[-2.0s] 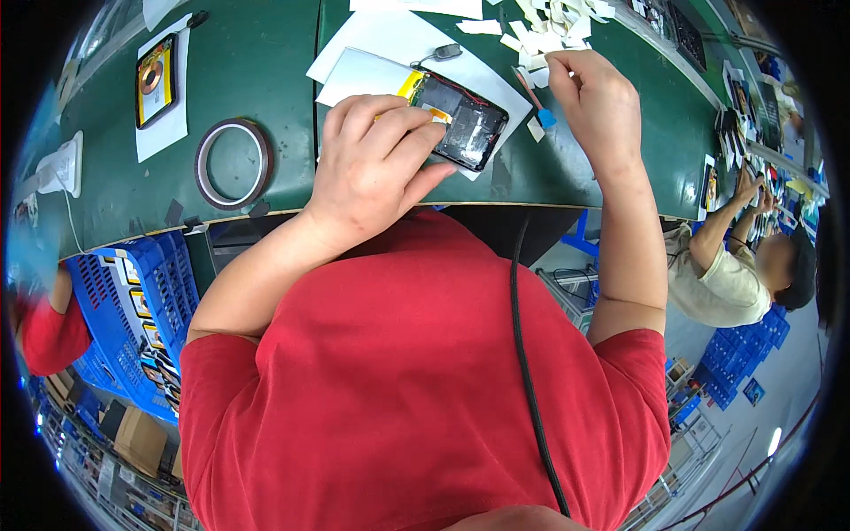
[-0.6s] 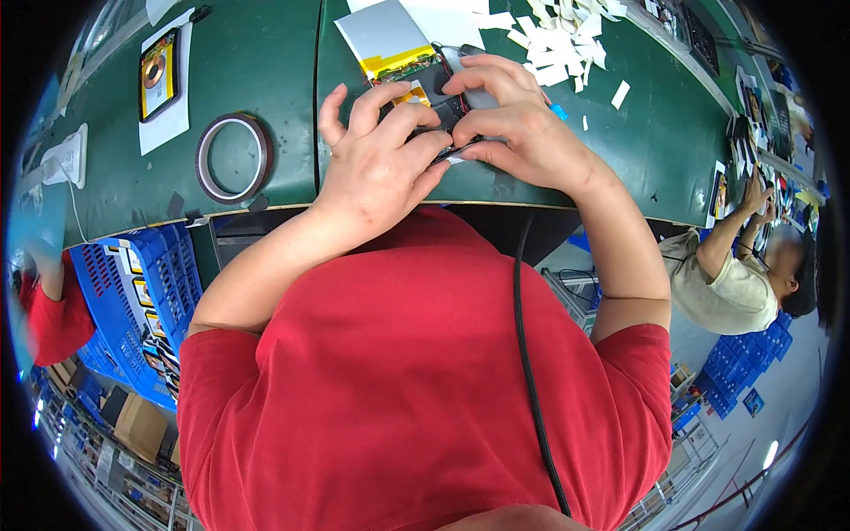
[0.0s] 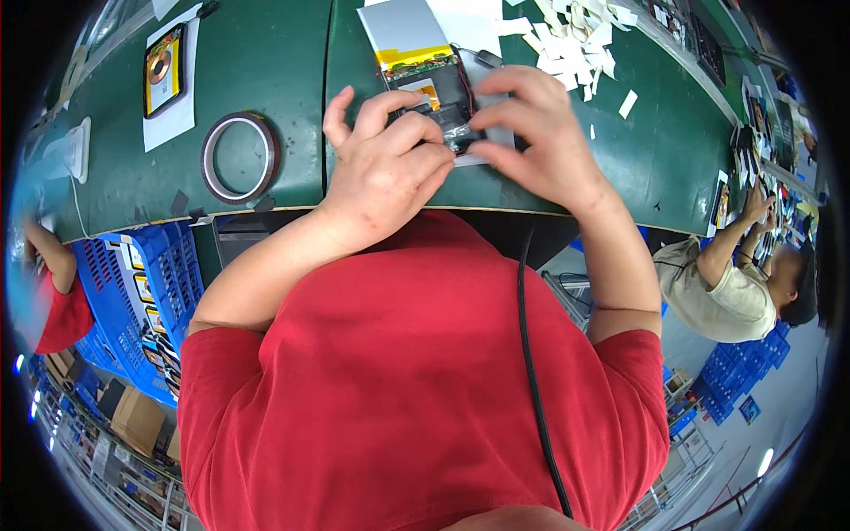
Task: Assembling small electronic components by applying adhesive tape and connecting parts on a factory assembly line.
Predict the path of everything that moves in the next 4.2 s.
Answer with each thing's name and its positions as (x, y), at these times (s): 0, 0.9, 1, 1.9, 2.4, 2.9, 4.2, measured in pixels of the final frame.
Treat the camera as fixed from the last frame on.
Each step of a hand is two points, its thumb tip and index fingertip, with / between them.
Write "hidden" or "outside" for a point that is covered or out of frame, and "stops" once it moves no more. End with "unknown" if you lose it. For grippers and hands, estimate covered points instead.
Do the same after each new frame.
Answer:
black device with yellow-edged battery and coil: (436, 104) (465, 139) (468, 138) (472, 142) (472, 142) (464, 135) (483, 137)
white protective sheet: (486, 96) (462, 180) (464, 181) (481, 184) (483, 186) (494, 84) (494, 84)
left hand: (441, 165)/(440, 164) (468, 82)/(452, 82) (467, 81)/(454, 81) (464, 89)/(453, 88) (463, 89)/(451, 89) (461, 92)/(448, 89) (457, 129)/(470, 103)
right hand: (483, 138)/(488, 124) (501, 109)/(508, 103) (496, 106)/(505, 105) (500, 104)/(507, 103) (509, 109)/(506, 101) (483, 141)/(492, 114) (487, 167)/(505, 121)

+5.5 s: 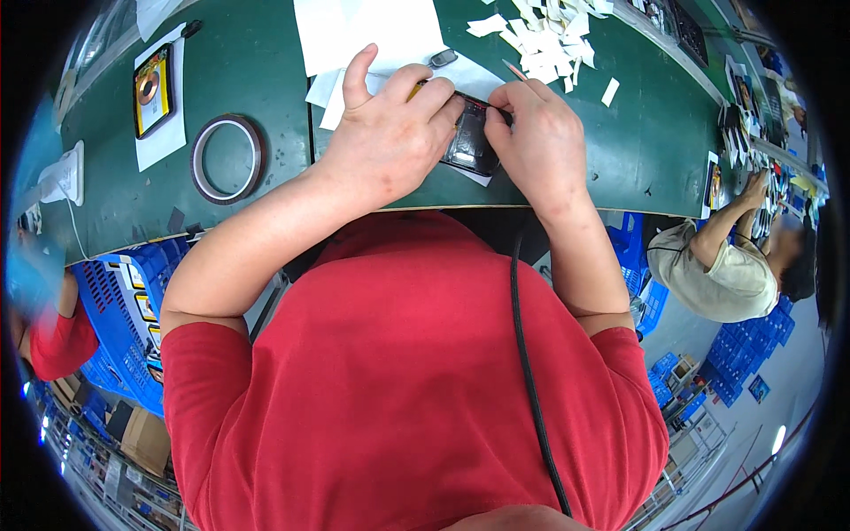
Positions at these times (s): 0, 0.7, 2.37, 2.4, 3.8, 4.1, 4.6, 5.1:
black device with yellow-edged battery and coil: (465, 133) (456, 127) (433, 119) (435, 123) (463, 121) stops
left hand: (446, 127)/(451, 108) (431, 143)/(432, 111) (412, 70)/(406, 47) (418, 79)/(414, 56) (410, 154)/(440, 72) (407, 152)/(449, 107) (402, 152)/(447, 118) (399, 155)/(443, 117)
right hand: (494, 109)/(500, 105) (482, 107)/(495, 106) (453, 106)/(493, 53) (446, 107)/(488, 44) (480, 155)/(490, 95) (481, 159)/(488, 95) (481, 177)/(502, 121) (492, 178)/(498, 138)

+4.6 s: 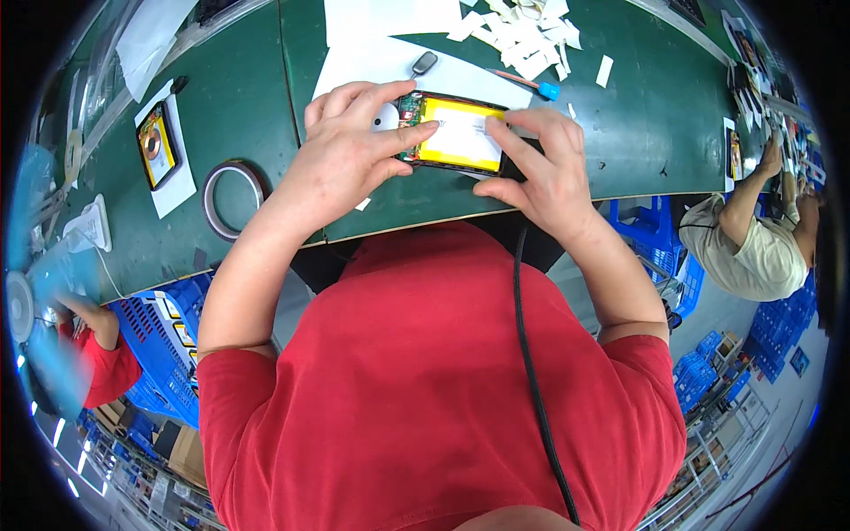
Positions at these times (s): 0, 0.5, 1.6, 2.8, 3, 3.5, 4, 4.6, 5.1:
black device with yellow-edged battery and coil: (453, 133) (453, 132) (455, 130) (443, 119) (434, 114) (437, 113) (436, 109) (456, 121) (451, 115)
left hand: (399, 170)/(436, 130) (396, 173)/(432, 130) (423, 152)/(419, 135) (400, 156)/(393, 140) (398, 156)/(400, 135) (409, 154)/(412, 138) (413, 154)/(417, 140) (414, 158)/(420, 147) (419, 157)/(428, 131)
right hand: (481, 184)/(491, 124) (494, 182)/(490, 142) (490, 178)/(481, 154) (464, 165)/(457, 146) (443, 155)/(431, 144) (443, 149)/(436, 138) (434, 142)/(439, 135) (459, 152)/(462, 143) (448, 151)/(445, 139)

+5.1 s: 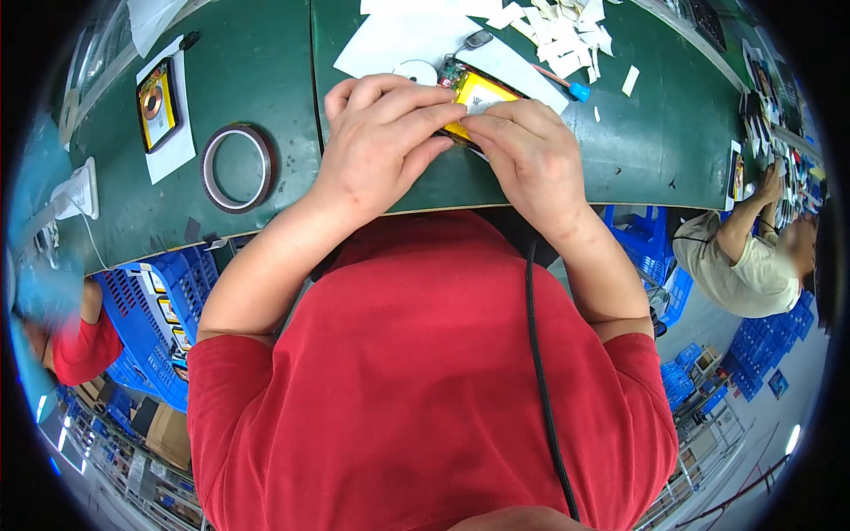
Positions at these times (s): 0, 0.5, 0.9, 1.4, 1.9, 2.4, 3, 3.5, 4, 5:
small pointed tool with blue end: (564, 84) (564, 84) (564, 84) (557, 83) (534, 147) (487, 145) (476, 151) stops
left hand: (441, 139)/(456, 114) (431, 130)/(428, 126) (426, 127)/(423, 122) stops
right hand: (473, 137)/(472, 124) (469, 145)/(468, 133) (472, 163)/(463, 144) (547, 105)/(547, 81) (520, 138)/(518, 125) (496, 156)/(491, 143) (492, 167)/(487, 152) (493, 167)/(486, 155) (492, 166)/(486, 153) (486, 163)/(485, 150)

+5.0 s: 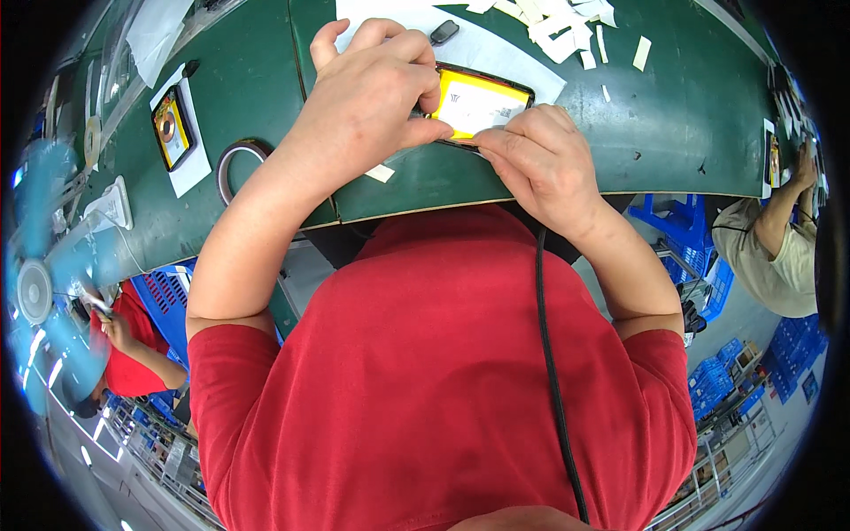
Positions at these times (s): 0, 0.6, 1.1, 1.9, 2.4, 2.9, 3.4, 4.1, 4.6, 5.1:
small pointed tool with blue end: (470, 142) (472, 142) (469, 141) (468, 142) (471, 143) (470, 142) (474, 143) (470, 133) (470, 133) (553, 54)
left hand: (431, 127)/(415, 106) (395, 129)/(388, 116) (404, 142)/(412, 124) (422, 168)/(426, 126) (415, 166)/(432, 122) (398, 125)/(401, 111) (401, 121)/(400, 109) (412, 149)/(430, 110) (410, 155)/(426, 106) (395, 117)/(378, 70)
right hand: (487, 156)/(482, 144) (488, 149)/(491, 140) (484, 151)/(489, 141) (486, 149)/(485, 141) (486, 154)/(487, 143) (486, 153)/(489, 142) (486, 153)/(490, 143) (482, 146)/(485, 134) (484, 146)/(485, 135) (553, 91)/(565, 49)

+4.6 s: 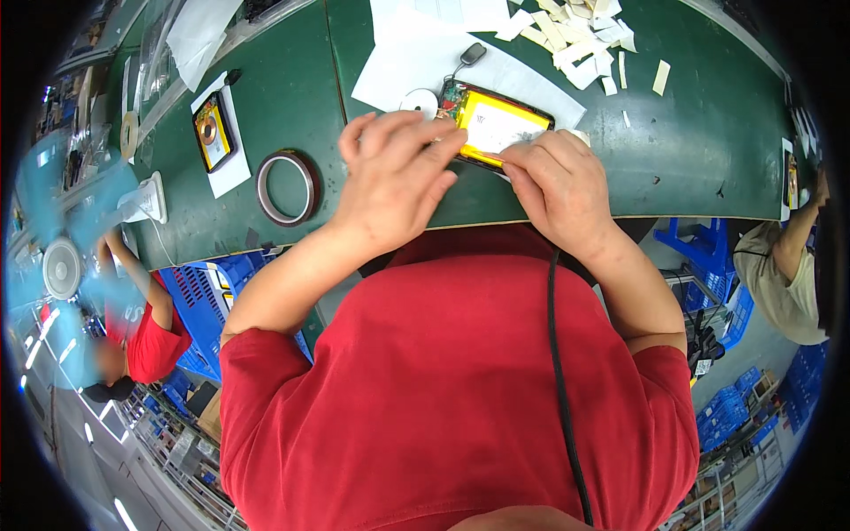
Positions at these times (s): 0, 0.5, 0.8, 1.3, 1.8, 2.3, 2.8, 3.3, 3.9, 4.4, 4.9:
black device with yellow-edged battery and coil: (493, 126) (491, 130) (492, 130) (486, 128) (471, 80) (209, 136) (228, 116) (234, 96) (230, 362) (252, 375) (260, 367)
small pointed tool with blue end: (495, 157) (574, 81) (612, 103) stops
white protective sheet: (452, 66) (452, 66) (452, 66) (452, 66) (413, 33) (199, 75) (227, 70) (217, 56) (211, 368) (234, 372) (243, 363)
white protective sheet: (227, 173) (227, 173) (227, 173) (227, 173) (227, 173) (227, 173) (245, 152) (261, 136) (248, 347) hidden hidden
left hand: (440, 175)/(455, 130) (427, 138)/(411, 92) (444, 131)/(440, 85) (395, 81)/(366, 52) (399, 73)/(396, 50) (175, 104)/(183, 98) (230, 105)/(200, 123) (254, 101)/(220, 110) (223, 369)/(231, 363) (244, 372)/(249, 385) (255, 366)/(258, 374)
right hand: (509, 169)/(510, 158) (575, 116)/(585, 76) (506, 172)/(514, 102) (500, 172)/(515, 90) (478, 134)/(523, 33) (495, 113)/(533, 26) (501, 119)/(517, 52) (507, 99)/(505, 51) (517, 68)/(505, 29) (545, 55)/(533, 25) (545, 74)/(530, 47)

